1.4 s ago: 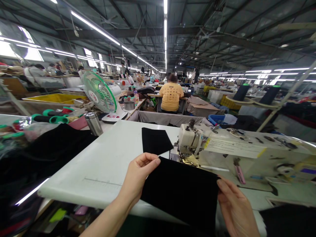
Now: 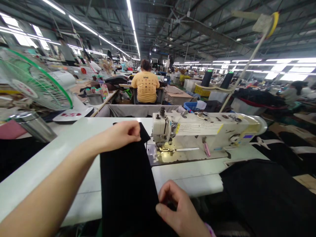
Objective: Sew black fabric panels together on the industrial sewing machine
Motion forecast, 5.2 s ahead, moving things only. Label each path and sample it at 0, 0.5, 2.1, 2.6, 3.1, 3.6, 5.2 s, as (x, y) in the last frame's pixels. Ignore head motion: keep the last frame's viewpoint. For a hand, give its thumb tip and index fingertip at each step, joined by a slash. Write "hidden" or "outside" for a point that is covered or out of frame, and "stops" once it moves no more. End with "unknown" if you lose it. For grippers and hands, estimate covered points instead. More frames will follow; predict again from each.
black fabric panel: (128, 186) (138, 189) (140, 140) (137, 138) (133, 133) stops
black fabric panel: hidden (261, 190) (261, 190) (232, 200) (197, 212) (158, 195) (153, 198)
left hand: (140, 143)/(134, 141) (152, 153)/(152, 152) (155, 157)/(158, 160) (152, 152)/(156, 147) (167, 209)/(171, 164) (160, 177)/(160, 155) unknown
right hand: (161, 206)/(161, 202) (169, 204)/(161, 207) unknown

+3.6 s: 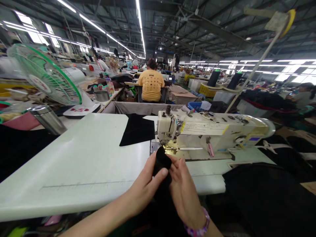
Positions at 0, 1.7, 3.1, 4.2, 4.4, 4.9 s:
black fabric panel: (162, 188) (158, 192) (151, 178) (146, 171) (137, 182) (142, 185)
right hand: (176, 160)/(167, 156) (185, 184)/(188, 197) (187, 162)/(188, 160) (178, 166)/(181, 164) (165, 197)/(165, 195) (173, 198)/(166, 197)

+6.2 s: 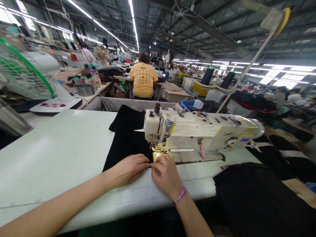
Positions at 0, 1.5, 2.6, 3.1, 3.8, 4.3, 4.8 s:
black fabric panel: (128, 147) (121, 138) stops
black fabric panel: (262, 201) outside hidden hidden (138, 212) (130, 209) (115, 224)
left hand: (145, 170)/(151, 171) (150, 171)/(157, 168) (147, 173)/(142, 181) unknown
right hand: (154, 168)/(150, 168) outside (179, 167)/(174, 169) unknown

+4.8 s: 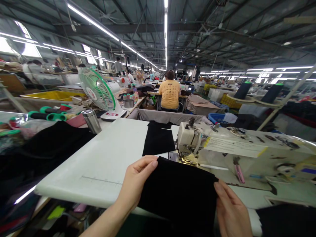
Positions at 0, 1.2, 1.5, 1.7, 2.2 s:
black fabric panel: (179, 196) (179, 197) (170, 187) (162, 188) (159, 198)
left hand: (158, 162)/(159, 163) (155, 161)/(146, 160) (152, 150)/(142, 153) (162, 144)/(160, 144) (174, 159)/(174, 159)
right hand: (216, 183)/(215, 180) (215, 176)/(214, 177) (207, 180)/(211, 177) (191, 215)/(194, 207) (197, 218)/(188, 216)

